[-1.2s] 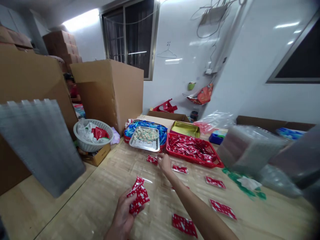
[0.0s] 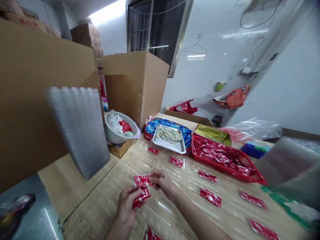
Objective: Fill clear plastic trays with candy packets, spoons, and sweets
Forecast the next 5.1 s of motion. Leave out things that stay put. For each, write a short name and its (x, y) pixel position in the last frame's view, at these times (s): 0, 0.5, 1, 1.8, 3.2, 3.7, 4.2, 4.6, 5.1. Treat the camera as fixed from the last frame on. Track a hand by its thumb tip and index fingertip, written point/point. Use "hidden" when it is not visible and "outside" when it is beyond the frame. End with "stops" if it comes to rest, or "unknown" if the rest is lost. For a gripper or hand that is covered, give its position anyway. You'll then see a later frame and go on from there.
bunch of red candy packets: (141, 197) (137, 200) (149, 215) hidden hidden hidden hidden hidden hidden
bunch of red candy packets: hidden hidden hidden hidden hidden hidden (226, 185) (203, 233) (203, 239)
red candy packet: (142, 180) (146, 163) stops
red candy packet: hidden hidden hidden (171, 203) hidden hidden (164, 204) stops
red candy packet: hidden hidden hidden hidden hidden hidden hidden (158, 208) (135, 182)
left hand: (143, 190)/(140, 186) (139, 198)/(131, 185) (155, 213)/(150, 201) (145, 233)/(136, 219) unknown
right hand: (148, 179)/(150, 180) (148, 166)/(149, 164) (179, 174)/(177, 175) (178, 203)/(178, 206) unknown

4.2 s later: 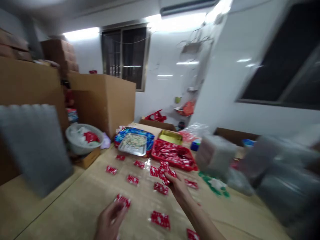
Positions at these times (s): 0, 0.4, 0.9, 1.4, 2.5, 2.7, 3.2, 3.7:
bunch of red candy packets: (163, 173) (139, 211) (137, 215) (124, 233) outside outside outside outside
red candy packet: hidden (108, 202) (97, 188) (94, 190) stops
left hand: (131, 206)/(129, 205) (104, 200)/(106, 200) (92, 184)/(96, 182) (115, 217)/(115, 217) outside outside outside outside
right hand: (166, 173)/(166, 173) (136, 212)/(139, 212) (133, 218)/(137, 219) (119, 234)/(121, 231) outside outside outside outside

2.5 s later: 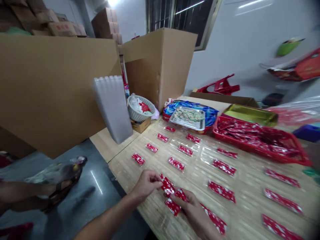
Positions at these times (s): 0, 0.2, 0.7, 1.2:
bunch of red candy packets: (179, 196) (187, 200) (193, 203) (168, 213)
red candy packet: (166, 185) (135, 172) (124, 178) (126, 180)
left hand: (162, 183)/(161, 182) (132, 171)/(131, 169) (121, 172)/(122, 170) (166, 214)/(164, 211)
right hand: (170, 193)/(166, 189) (177, 197)/(173, 192) (182, 199)/(179, 195) (175, 213)/(172, 209)

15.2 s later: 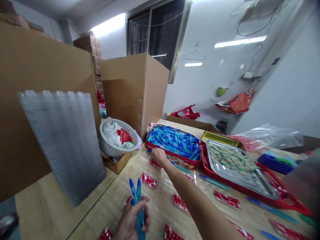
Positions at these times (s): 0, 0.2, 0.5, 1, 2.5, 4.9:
bunch of blue plastic spoons: (138, 207) (138, 214) (147, 228) (147, 234) hidden hidden
blue plastic spoon: hidden hidden (150, 201) (146, 164) (147, 169) (147, 169)
blue plastic spoon: hidden hidden hidden hidden (158, 238) (175, 184)
left hand: (148, 199)/(146, 199) (143, 205)/(146, 199) (152, 216)/(156, 219) (151, 220)/(156, 221) (142, 217)/(159, 227) unknown
right hand: (151, 152)/(151, 152) (148, 160)/(146, 159) (148, 207)/(149, 203) (145, 167)/(143, 164) outside (165, 144)/(166, 141)

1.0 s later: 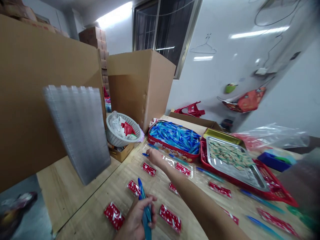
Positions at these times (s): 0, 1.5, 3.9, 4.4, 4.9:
bunch of blue plastic spoons: hidden hidden (168, 138) (179, 123) (180, 150)
blue plastic spoon: hidden (155, 214) (174, 174) stops
left hand: (150, 198)/(154, 199) (143, 194)/(156, 201) unknown
right hand: (147, 157)/(145, 155) (169, 236)/(163, 229) (166, 138)/(167, 136) (179, 129)/(178, 127) (178, 145)/(179, 145)

